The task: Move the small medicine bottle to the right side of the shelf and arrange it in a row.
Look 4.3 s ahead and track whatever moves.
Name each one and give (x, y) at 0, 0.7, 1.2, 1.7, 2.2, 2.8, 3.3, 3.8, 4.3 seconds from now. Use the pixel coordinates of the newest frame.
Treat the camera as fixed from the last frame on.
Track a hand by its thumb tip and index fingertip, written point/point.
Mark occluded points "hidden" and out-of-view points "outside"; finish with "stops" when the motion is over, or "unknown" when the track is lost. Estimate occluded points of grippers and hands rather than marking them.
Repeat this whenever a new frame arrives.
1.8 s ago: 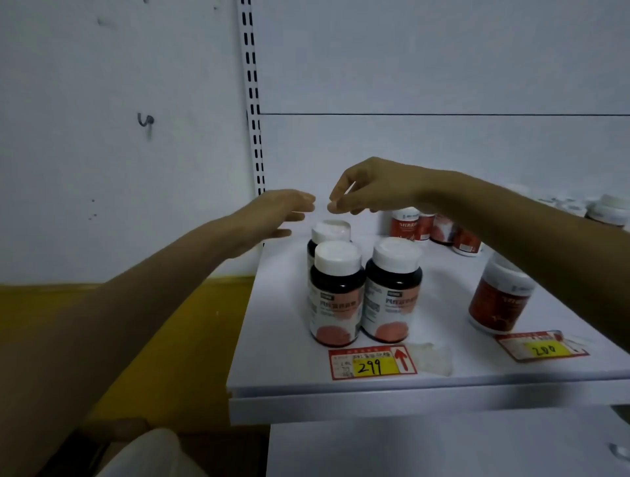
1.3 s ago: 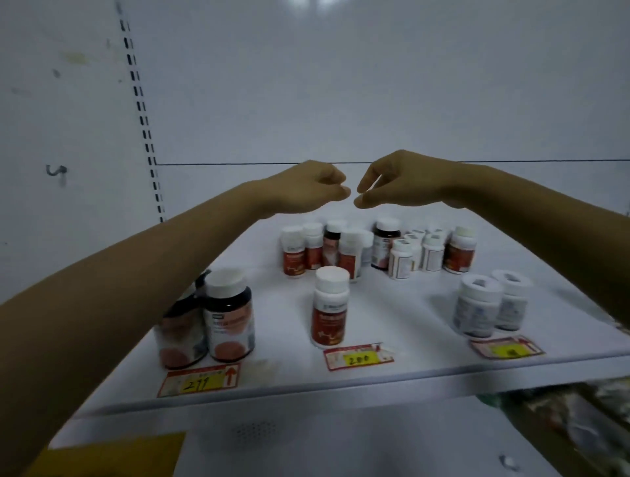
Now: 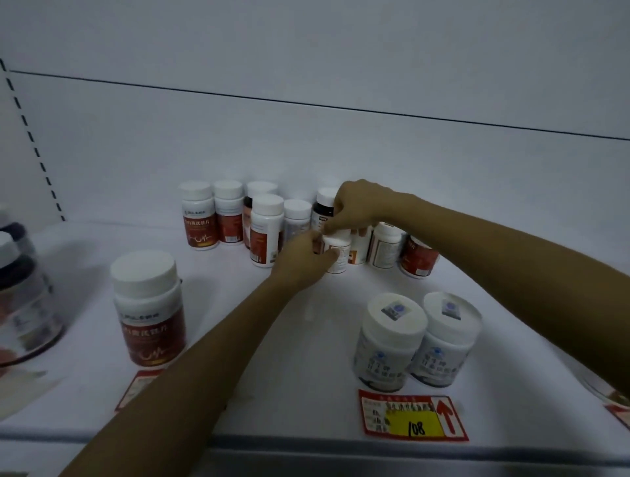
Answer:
small white bottle with orange label: (337, 252) (443, 194) (538, 213) (536, 199) (491, 211) outside outside outside outside
left hand: (339, 248)/(334, 239) (432, 203)/(415, 190) (538, 231)/(502, 179) (521, 220)/(496, 171) (479, 236)/(428, 179) outside/(588, 204) outside/(607, 332) outside/(601, 328) outside/(603, 310)
right hand: (321, 230)/(340, 224) (463, 163)/(430, 147) (538, 173)/(493, 141) (526, 150)/(482, 142) (484, 171)/(442, 150) outside/(618, 162) outside outside outside

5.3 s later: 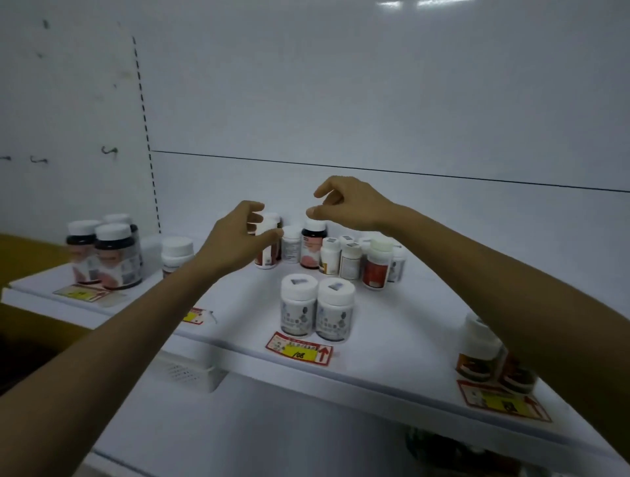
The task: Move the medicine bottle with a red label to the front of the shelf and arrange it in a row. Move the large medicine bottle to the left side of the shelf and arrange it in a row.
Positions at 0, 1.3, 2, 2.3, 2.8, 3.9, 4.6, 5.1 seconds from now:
white bottle with red label: (267, 242) (255, 230) (260, 231) (227, 257) (209, 268) (211, 273) (195, 272) (197, 270)
left hand: (281, 228)/(264, 203) (252, 214)/(254, 190) (266, 249)/(256, 220) (237, 273)/(222, 238) (216, 291)/(201, 264) (184, 291)/(183, 263) (170, 261)/(173, 222) (229, 212)/(239, 186)
right hand: (307, 210)/(315, 196) (249, 205)/(259, 195) (256, 197)/(263, 204) (225, 222)/(232, 225) (203, 251)/(224, 237) (196, 292)/(219, 273) (186, 269)/(223, 242) (252, 205)/(270, 197)

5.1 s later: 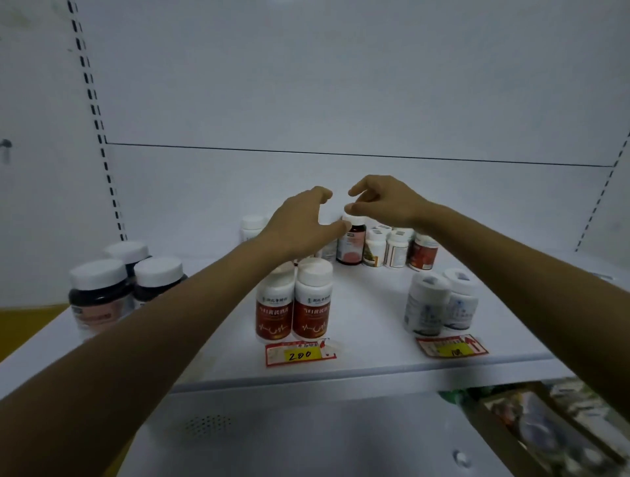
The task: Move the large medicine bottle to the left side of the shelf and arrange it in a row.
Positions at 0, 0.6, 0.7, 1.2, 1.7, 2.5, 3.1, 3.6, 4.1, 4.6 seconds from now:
large dark bottle with pink label: (351, 241) (353, 239) (353, 239) (353, 196) (352, 177) (407, 304) (383, 317) (288, 254) (150, 149) (141, 175)
left hand: (350, 218)/(334, 186) (367, 230)/(350, 215) (365, 230)/(348, 216) (350, 204)/(323, 178) (374, 182)/(342, 150) (454, 342)/(395, 281) (452, 374)/(380, 288) (311, 265)/(295, 252) (137, 138)/(162, 158) (137, 190)/(138, 167)
right hand: (344, 206)/(349, 194) (346, 220)/(348, 209) (343, 221)/(348, 210) (343, 169)/(347, 163) (355, 113)/(361, 118) (442, 240)/(412, 239) (451, 274)/(381, 255) (300, 174)/(281, 194) (162, 93)/(161, 111) (126, 132)/(144, 136)

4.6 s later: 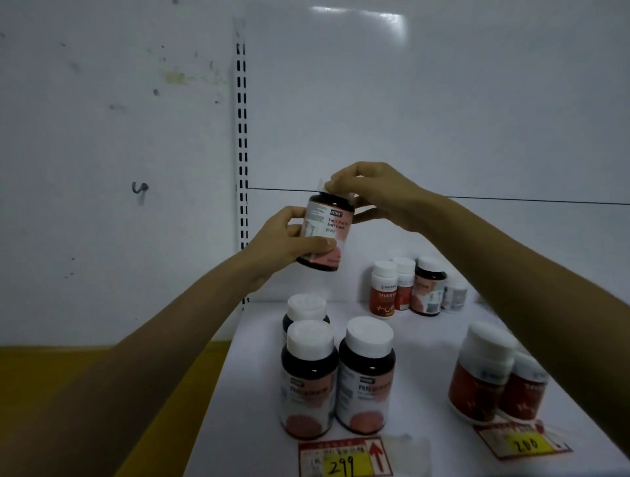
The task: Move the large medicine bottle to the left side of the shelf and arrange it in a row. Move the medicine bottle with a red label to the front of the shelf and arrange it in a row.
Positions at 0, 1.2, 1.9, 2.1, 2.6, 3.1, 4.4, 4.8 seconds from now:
large dark bottle with pink label: (326, 226) (348, 308) (351, 317) stops
white bottle with red label: (579, 300) (579, 300) (579, 300) (579, 300) (579, 300) (579, 300) (597, 302) outside
left hand: (332, 243)/(318, 217) (330, 307)/(328, 301) (345, 272)/(339, 267) (381, 268)/(366, 235) (623, 300)/(571, 243) outside/(623, 267) (622, 295)/(584, 270) outside
right hand: (326, 185)/(330, 186) (338, 304)/(335, 291) (339, 283)/(342, 270) (373, 269)/(374, 248) (578, 278)/(560, 250) outside (614, 293)/(586, 275) outside

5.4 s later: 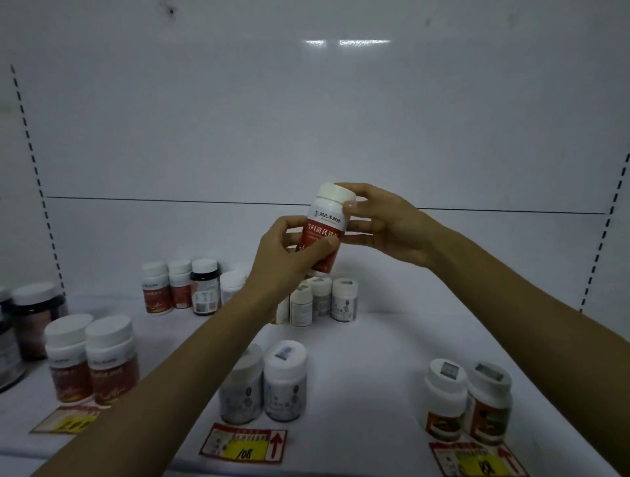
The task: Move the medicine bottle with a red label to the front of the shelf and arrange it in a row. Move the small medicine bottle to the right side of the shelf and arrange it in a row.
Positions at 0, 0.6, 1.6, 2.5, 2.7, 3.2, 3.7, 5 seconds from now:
white bottle with red label: (324, 228) (336, 246) (144, 289) (124, 312) (123, 312) (124, 306) (122, 307) (114, 309)
left hand: (328, 232)/(310, 215) (354, 267)/(320, 240) (61, 315)/(85, 299) (55, 314)/(86, 314) (51, 314)/(85, 314) (49, 304)/(83, 309) (63, 297)/(96, 300) (260, 310)/(259, 283)
right hand: (341, 208)/(329, 191) (338, 214)/(326, 218) (132, 277)/(142, 259) (97, 302)/(118, 303) (105, 303)/(114, 303) (98, 294)/(111, 299) (108, 288)/(108, 290) (290, 293)/(304, 284)

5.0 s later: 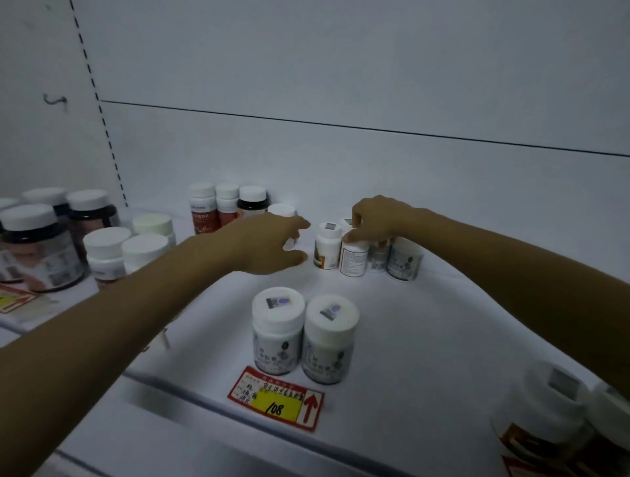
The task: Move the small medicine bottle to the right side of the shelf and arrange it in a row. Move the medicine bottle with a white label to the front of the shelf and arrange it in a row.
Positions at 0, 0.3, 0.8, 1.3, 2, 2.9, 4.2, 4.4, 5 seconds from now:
small white bottle with orange label: (354, 254) (354, 251) (409, 248) (476, 301) (562, 241) (521, 342) (503, 338) (497, 335) (501, 346)
left hand: (308, 253)/(310, 221) (319, 242)/(320, 206) (410, 293)/(411, 239) (490, 341)/(468, 255) (595, 286)/(565, 224) (501, 335)/(522, 343) (498, 350)/(501, 354) (489, 345)/(491, 351) (436, 302)/(436, 299)
right hand: (344, 238)/(361, 230) (350, 230)/(355, 220) (449, 236)/(435, 203) (542, 322)/(534, 262) outside/(619, 194) (553, 322)/(530, 308) (538, 356)/(538, 364) (535, 348)/(525, 350) (414, 247)/(411, 224)

